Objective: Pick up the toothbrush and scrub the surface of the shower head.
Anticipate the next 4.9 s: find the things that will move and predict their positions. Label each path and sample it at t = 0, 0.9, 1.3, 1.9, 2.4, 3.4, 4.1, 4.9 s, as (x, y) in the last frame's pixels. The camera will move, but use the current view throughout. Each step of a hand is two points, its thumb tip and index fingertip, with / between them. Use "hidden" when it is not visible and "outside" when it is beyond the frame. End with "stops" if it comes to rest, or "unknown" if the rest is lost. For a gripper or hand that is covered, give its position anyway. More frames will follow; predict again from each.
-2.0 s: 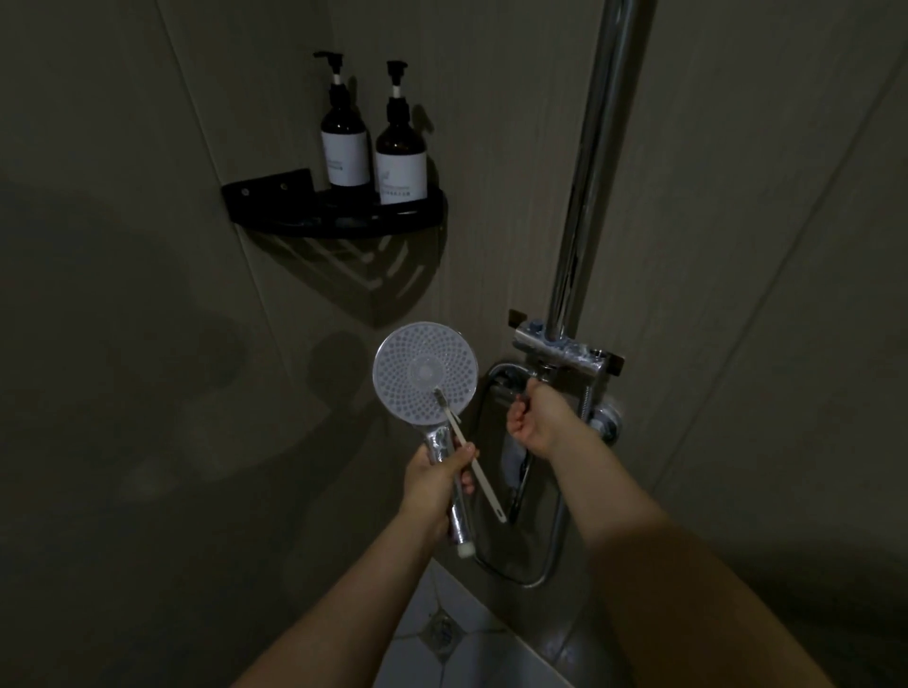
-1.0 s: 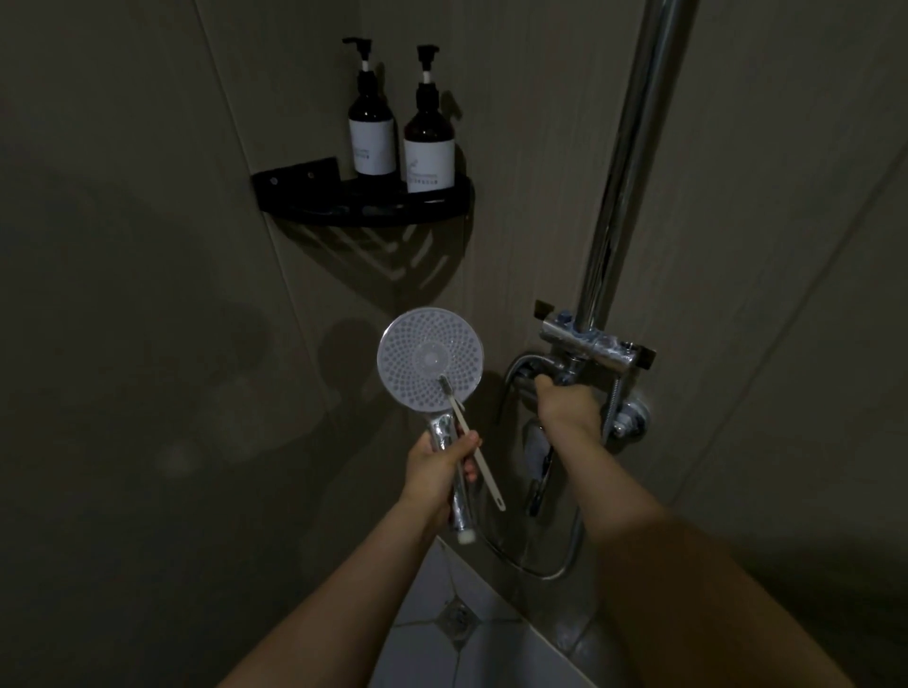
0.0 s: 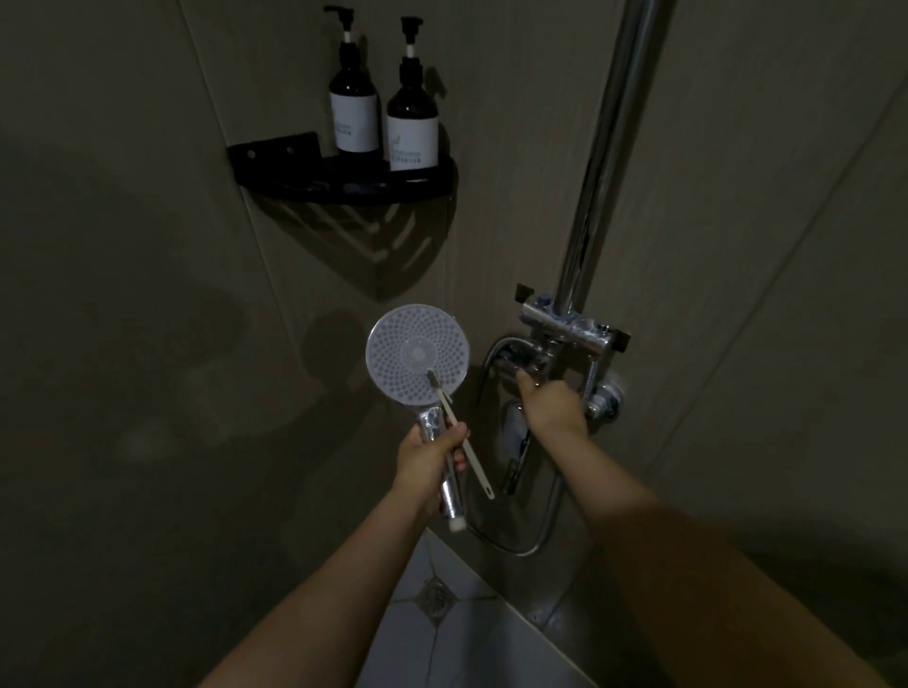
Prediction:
round chrome handheld shower head: (418, 362) (433, 451) (447, 465) (421, 446) (411, 436) (378, 418) (295, 288) (224, 183)
white toothbrush: (461, 436) (475, 521) (489, 533) (489, 526) (523, 534) (479, 432) (342, 270) (273, 153)
left hand: (465, 429)/(453, 425) (479, 515)/(465, 510) (493, 529)/(479, 523) (459, 499)/(451, 498) (455, 485)/(444, 485) (423, 471)/(413, 468) (312, 346)/(316, 368) (232, 275)/(226, 302)
right hand: (521, 370)/(528, 405) (514, 444)/(507, 449) (511, 445)/(505, 453) (499, 547)/(497, 558) (532, 557)/(531, 562) (483, 453)/(478, 470) (366, 296)/(371, 312) (307, 197)/(313, 244)

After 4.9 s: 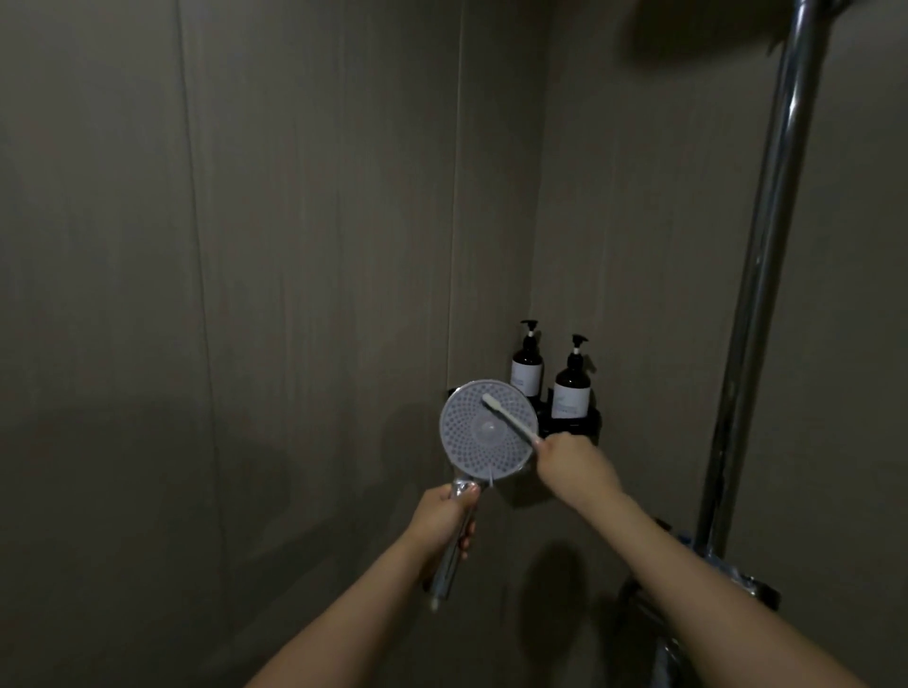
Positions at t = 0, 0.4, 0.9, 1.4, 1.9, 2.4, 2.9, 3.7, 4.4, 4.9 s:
round chrome handheld shower head: (487, 436) (478, 437) (485, 442) (481, 452) (474, 438) (482, 447) (483, 447) (495, 428) (507, 395) (500, 375)
white toothbrush: (519, 426) (542, 419) (538, 432) (484, 470) (516, 428) (544, 466) (534, 470) (515, 446) (532, 368) (525, 420)
left hand: (477, 487)/(474, 504) (472, 491)/(468, 510) (477, 495)/(475, 514) (475, 506)/(471, 527) (472, 491)/(465, 511) (476, 503)/(472, 524) (476, 500)/(471, 521) (486, 483)/(478, 502) (493, 450)/(486, 466) (451, 397)/(497, 451)
right hand: (531, 449)/(535, 478) (551, 449)/(553, 476) (551, 451)/(557, 480) (510, 462)/(520, 489) (534, 451)/(537, 479) (564, 478)/(566, 504) (557, 471)/(568, 501) (541, 451)/(545, 480) (544, 397)/(538, 414) (545, 425)/(560, 454)

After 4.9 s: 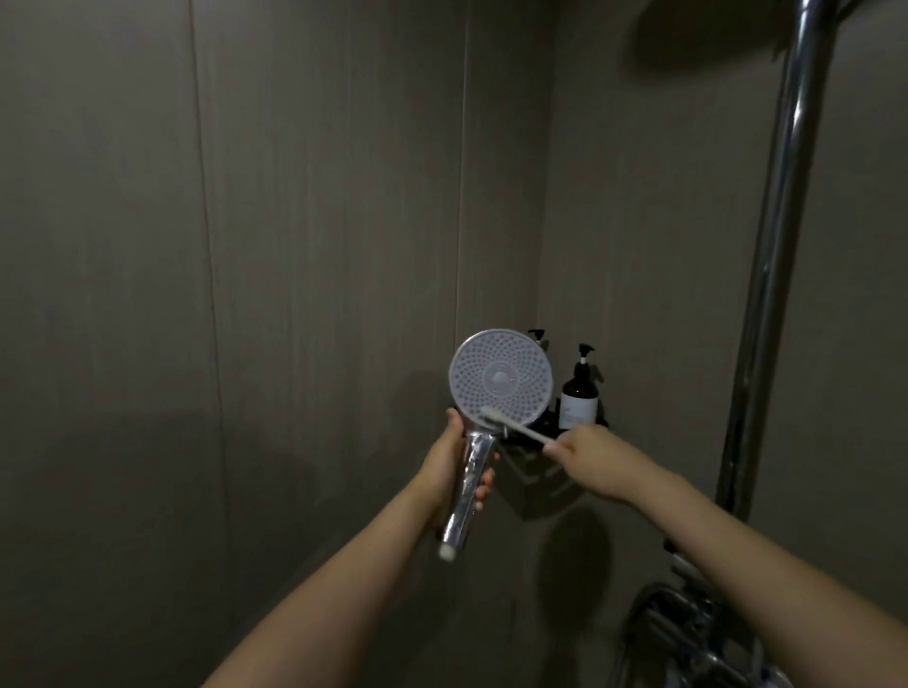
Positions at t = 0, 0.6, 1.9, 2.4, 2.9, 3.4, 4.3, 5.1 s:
round chrome handheld shower head: (499, 386) (490, 377) (477, 358) (460, 350) (438, 354) (437, 353) (423, 362) (480, 374)
white toothbrush: (525, 431) (515, 487) (508, 498) (504, 494) (486, 517) (520, 502) (506, 450) (497, 405)
left hand: (451, 407)/(497, 462) (436, 399)/(501, 442) (456, 403)/(492, 428) (444, 398)/(479, 423) (430, 397)/(464, 420) (427, 393)/(460, 419) (419, 405)/(453, 428) (480, 428)/(481, 447)
right hand: (545, 436)/(560, 466) (532, 485)/(562, 513) (525, 498)/(541, 510) (520, 493)/(538, 507) (507, 514)/(526, 517) (534, 489)/(552, 491) (525, 455)/(545, 477) (526, 402)/(524, 415)

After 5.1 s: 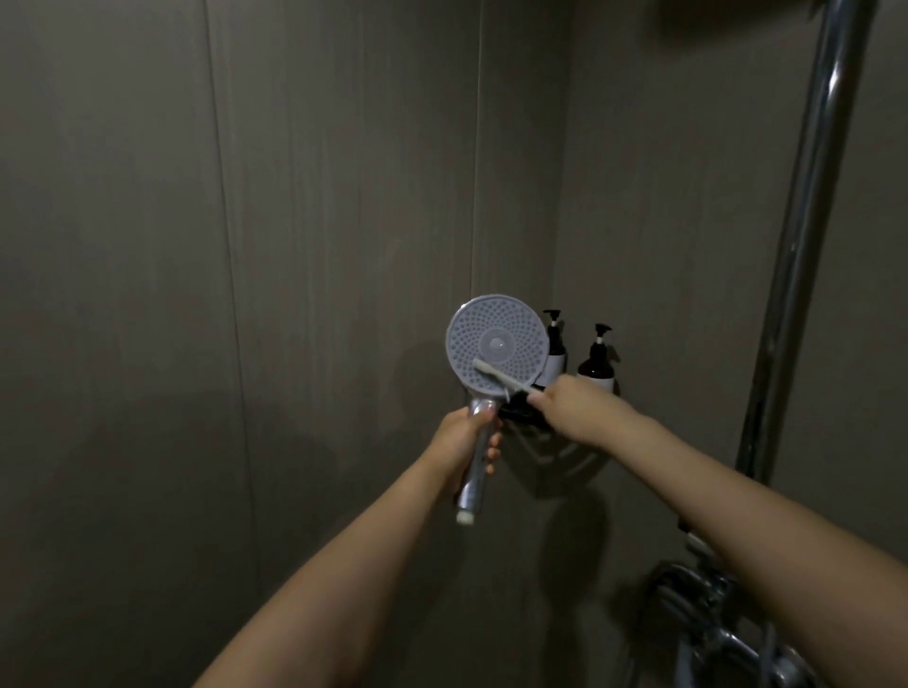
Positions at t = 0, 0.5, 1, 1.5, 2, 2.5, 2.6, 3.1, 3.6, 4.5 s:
round chrome handheld shower head: (495, 352) (516, 362) (511, 347) (543, 345) (543, 351) (537, 368) (535, 371) (523, 368) (491, 334) (479, 319)
white toothbrush: (512, 383) (512, 378) (568, 379) (650, 310) (608, 326) (585, 356) (560, 381) (547, 375) (541, 338) (526, 396)
left hand: (495, 405)/(496, 424) (507, 411)/(503, 431) (508, 400)/(507, 420) (533, 399)/(529, 420) (530, 403)/(525, 424) (523, 417)/(517, 438) (521, 418)/(515, 439) (514, 414)/(512, 433) (490, 369)/(490, 384) (483, 352)/(481, 365)
right hand: (542, 380)/(539, 393) (544, 376)/(545, 402) (583, 394)/(590, 428) (648, 341)/(632, 379) (615, 348)/(615, 384) (603, 370)/(598, 402) (592, 385)/(585, 410) (568, 386)/(564, 405) (556, 350)/(562, 379) (537, 412)/(550, 409)

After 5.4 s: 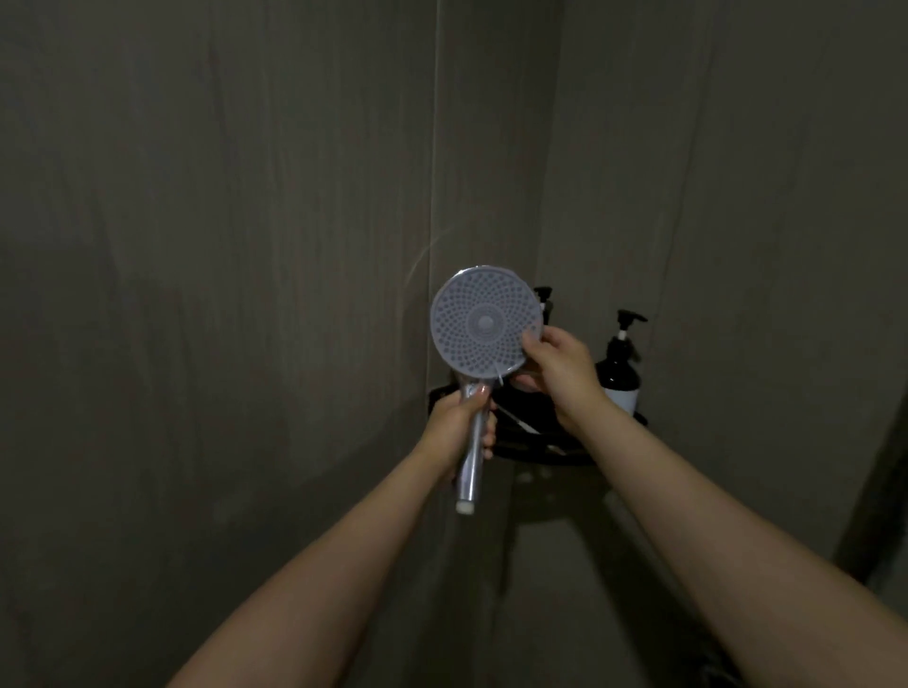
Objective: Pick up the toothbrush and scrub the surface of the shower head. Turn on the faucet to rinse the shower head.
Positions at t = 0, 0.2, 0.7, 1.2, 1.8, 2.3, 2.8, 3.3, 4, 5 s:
round chrome handheld shower head: (485, 329) (534, 381) (608, 576) outside outside outside outside outside outside outside
left hand: (490, 387)/(492, 409) (541, 449)/(552, 461) (640, 641)/(631, 613) outside outside outside outside outside outside outside
right hand: (523, 328)/(515, 327) (572, 382)/(569, 380) (663, 579)/(654, 564) outside outside outside outside outside outside outside

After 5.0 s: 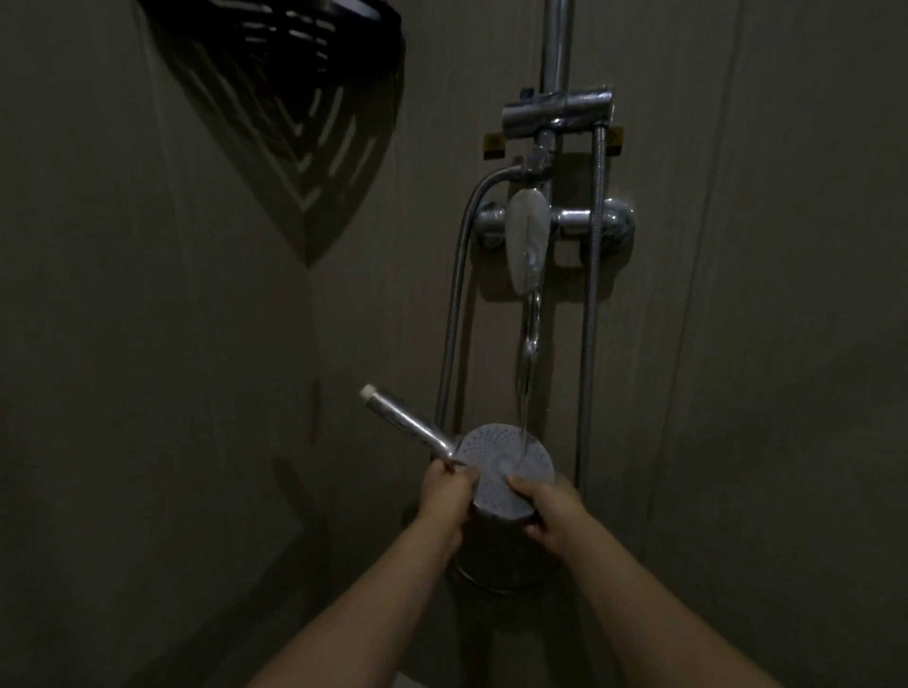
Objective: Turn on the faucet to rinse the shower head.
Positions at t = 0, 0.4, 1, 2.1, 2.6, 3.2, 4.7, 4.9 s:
round chrome handheld shower head: (501, 468) (494, 493) (452, 507) (476, 457) (474, 450) (502, 452) (511, 454) (518, 451)
left hand: (478, 468)/(476, 454) (461, 462)/(468, 453) (438, 495)/(438, 466) (473, 462)/(437, 440) (484, 460)/(476, 457) (496, 465)/(488, 456) (478, 456)/(489, 461) (497, 464)/(508, 471)
right hand: (497, 478)/(514, 468) (519, 460)/(515, 478) (488, 468)/(483, 498) (523, 508)/(549, 511) (515, 517)/(528, 511) (510, 545)/(516, 522) (504, 483)/(509, 471) (528, 458)/(528, 464)

